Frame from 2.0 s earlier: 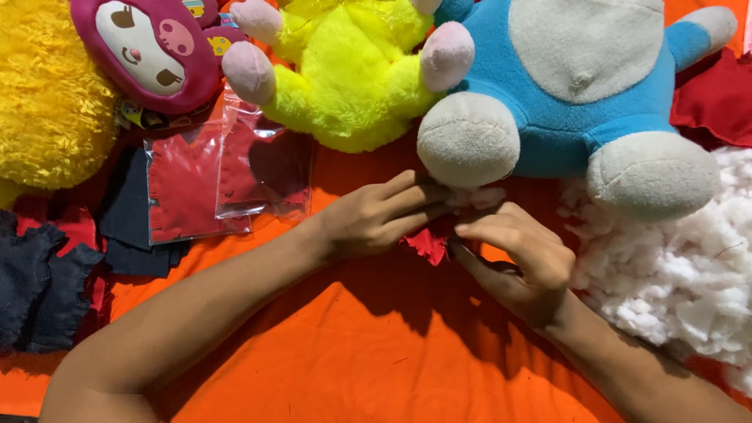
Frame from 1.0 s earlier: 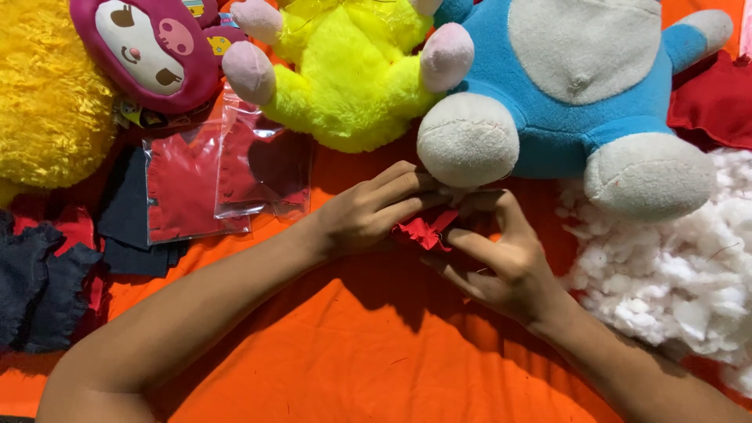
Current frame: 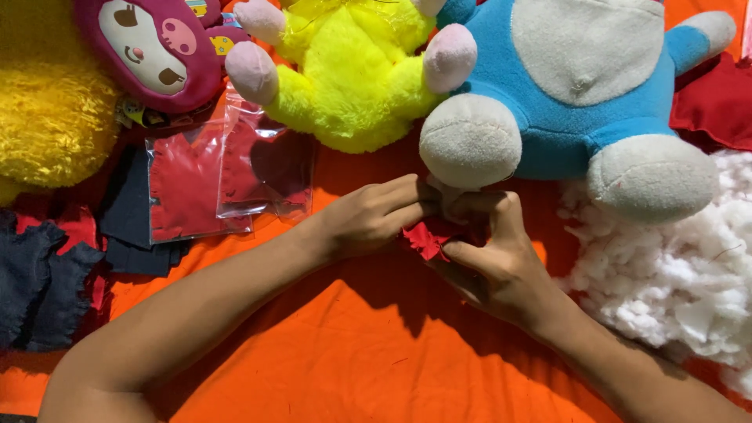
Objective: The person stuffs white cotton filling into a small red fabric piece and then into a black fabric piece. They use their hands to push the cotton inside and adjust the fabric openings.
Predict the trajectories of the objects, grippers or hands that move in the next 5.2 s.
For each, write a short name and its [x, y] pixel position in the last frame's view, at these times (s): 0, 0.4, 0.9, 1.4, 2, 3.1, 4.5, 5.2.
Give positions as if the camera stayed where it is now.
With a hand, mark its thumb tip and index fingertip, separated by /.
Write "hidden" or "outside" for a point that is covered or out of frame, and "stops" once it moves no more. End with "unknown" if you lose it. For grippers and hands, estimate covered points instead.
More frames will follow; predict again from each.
small red fabric pouch: [428, 239] [427, 247] [424, 237] [429, 261] [426, 235] [420, 237] [423, 233] [432, 270]
small white cotton tuft: [449, 194] [449, 194] [449, 194] [454, 205] [470, 202] [454, 199] [454, 199] [449, 203]
left hand: [418, 209]/[432, 214] [420, 217]/[442, 216] [418, 208]/[442, 205] [420, 231]/[453, 228] [419, 212]/[435, 200] [426, 258]/[446, 212] [419, 238]/[448, 219] [411, 267]/[463, 249]
right hand: [436, 252]/[446, 256] [435, 258]/[445, 249] [483, 241]/[469, 224] [472, 217]/[474, 211] [519, 221]/[506, 207] [438, 254]/[443, 240] [457, 253]/[458, 262] [467, 246]/[473, 216]

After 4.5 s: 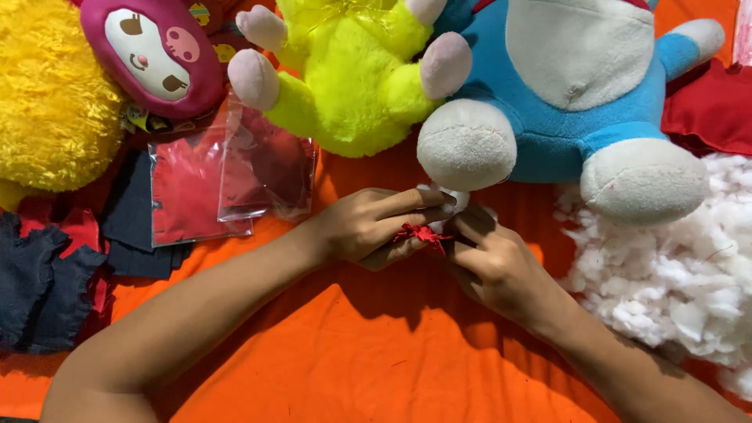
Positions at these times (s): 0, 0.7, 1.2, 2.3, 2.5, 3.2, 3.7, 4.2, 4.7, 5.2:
small red fabric pouch: [422, 235] [430, 270] [433, 260] [419, 232] [418, 233] [422, 242] [424, 235] [428, 244] [424, 232] [419, 228]
left hand: [417, 238]/[446, 220] [410, 267]/[461, 249] [420, 249]/[439, 228] [410, 225]/[432, 207] [411, 227]/[431, 209] [418, 241]/[435, 222] [419, 229]/[433, 211] [424, 245]/[444, 219] [419, 234]/[438, 209] [426, 237]/[430, 205]
right hand: [456, 255]/[457, 263] [465, 247]/[470, 218] [472, 222]/[474, 221] [457, 249]/[466, 231] [451, 253]/[447, 241] [442, 259]/[437, 248] [433, 263]/[433, 242] [426, 278]/[428, 239] [419, 275]/[414, 237] [436, 257]/[429, 245]

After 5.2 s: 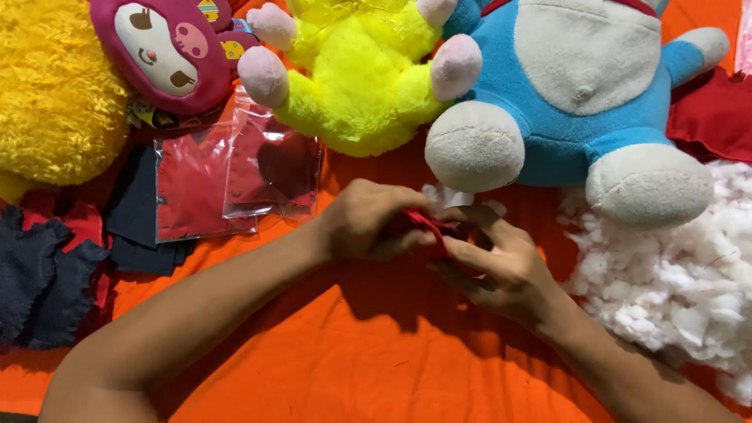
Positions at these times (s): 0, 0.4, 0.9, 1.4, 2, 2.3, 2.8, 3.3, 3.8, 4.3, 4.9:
small red fabric pouch: [425, 229] [397, 210] [410, 238] [419, 244] [407, 235] [411, 224] [410, 214] [415, 220] [414, 227] [426, 245] [436, 237]
small white cotton tuft: [447, 199] [450, 210] [449, 228] [454, 207] [454, 212] [447, 204] [447, 204] [457, 197] stops
left hand: [432, 238]/[437, 206] [397, 182]/[404, 183] [425, 242]/[421, 226] [439, 254]/[428, 228] [435, 221]/[436, 221] [434, 214]/[441, 206] [431, 219]/[443, 181] [432, 217]/[443, 199] [431, 228]/[437, 210] [434, 257]/[439, 220] [435, 215]/[471, 191]
right hand: [441, 258]/[435, 246] [444, 233]/[446, 209] [451, 234]/[450, 212] [452, 230]/[449, 227] [459, 234]/[459, 223] [484, 225]/[498, 222] [455, 239]/[451, 229] [455, 244]/[452, 229] [446, 253]/[445, 241] [439, 265]/[448, 230] [463, 245]/[465, 221]

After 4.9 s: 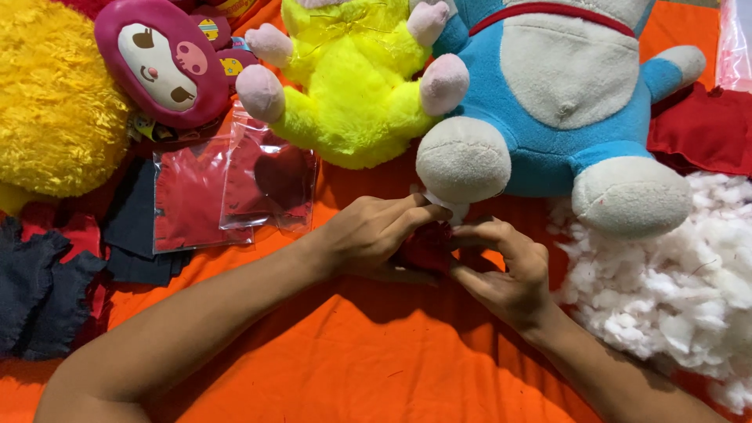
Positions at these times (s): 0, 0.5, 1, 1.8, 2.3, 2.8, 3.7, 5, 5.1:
small red fabric pouch: [428, 247] [440, 259] [432, 271] [442, 267] [449, 279] [421, 238] [424, 246] [414, 241] [416, 242]
left hand: [424, 226]/[459, 201] [419, 241]/[454, 226] [415, 258]/[446, 239] [420, 257]/[435, 251] [427, 272]/[442, 278] [415, 223]/[427, 208] [416, 220]/[429, 219] [412, 220]/[424, 211] [413, 220]/[424, 212]
right hand: [455, 254]/[456, 230] [450, 263]/[452, 233] [465, 263]/[453, 240] [456, 265]/[441, 241] [433, 266]/[436, 251] [474, 238]/[478, 229] [461, 221]/[471, 215] [447, 265]/[476, 211] [439, 273]/[470, 208]

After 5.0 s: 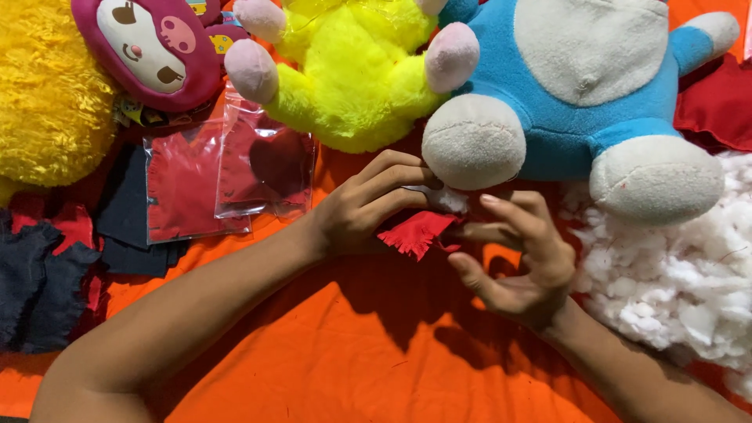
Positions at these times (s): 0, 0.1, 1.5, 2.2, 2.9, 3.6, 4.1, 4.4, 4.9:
small red fabric pouch: [418, 233] [421, 233] [420, 255] [421, 248] [419, 261] [418, 257] [419, 249] [418, 230] [417, 235]
small white cotton tuft: [445, 199] [446, 199] [472, 217] [466, 221] [459, 231] [466, 226] [467, 224] [463, 207] [456, 209]
left hand: [416, 210]/[429, 200] [417, 210]/[429, 200] [433, 226]/[447, 221] [432, 222]/[440, 218] [422, 236]/[431, 237] [434, 224]/[435, 231] [431, 216]/[433, 219] [416, 209]/[428, 202] [428, 207]/[442, 203]
right hand: [453, 256]/[485, 199] [445, 265]/[479, 196] [476, 238]/[492, 212] [469, 234]/[473, 206] [472, 218]/[473, 219] [485, 216]/[490, 215] [465, 223]/[459, 224] [531, 231]/[567, 213] [456, 247]/[449, 237]

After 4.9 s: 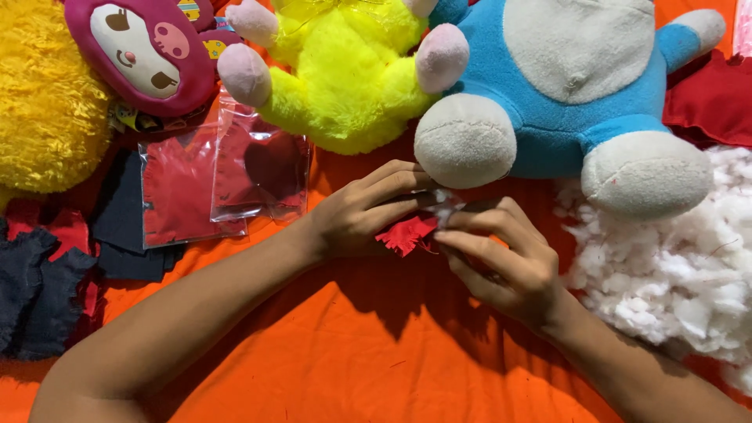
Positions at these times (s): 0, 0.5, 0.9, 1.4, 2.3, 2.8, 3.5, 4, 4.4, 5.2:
small red fabric pouch: [409, 233] [413, 231] [412, 237] [410, 212] [415, 219] [423, 227] [465, 237] [447, 227] [534, 211] [482, 210]
small white cotton tuft: [445, 206] [448, 202] [446, 214] [428, 187] [431, 196] [438, 198] [397, 234] [425, 240] [445, 244] hidden
left hand: [418, 205]/[433, 201] [422, 202]/[438, 197] [415, 246]/[428, 210] [416, 250]/[419, 191] [430, 218]/[418, 205] [437, 263]/[433, 209] [416, 244]/[415, 219] [426, 243]/[402, 227] [423, 243]/[437, 225] [428, 260]/[435, 223]
right hand: [449, 245]/[441, 235] [451, 247]/[458, 227] [441, 248]/[446, 239] [438, 238]/[447, 229] [446, 245]/[433, 251] [436, 235]/[457, 218] [452, 261]/[485, 219] [451, 238]/[471, 224] [547, 231]/[568, 184] [497, 250]/[492, 221]

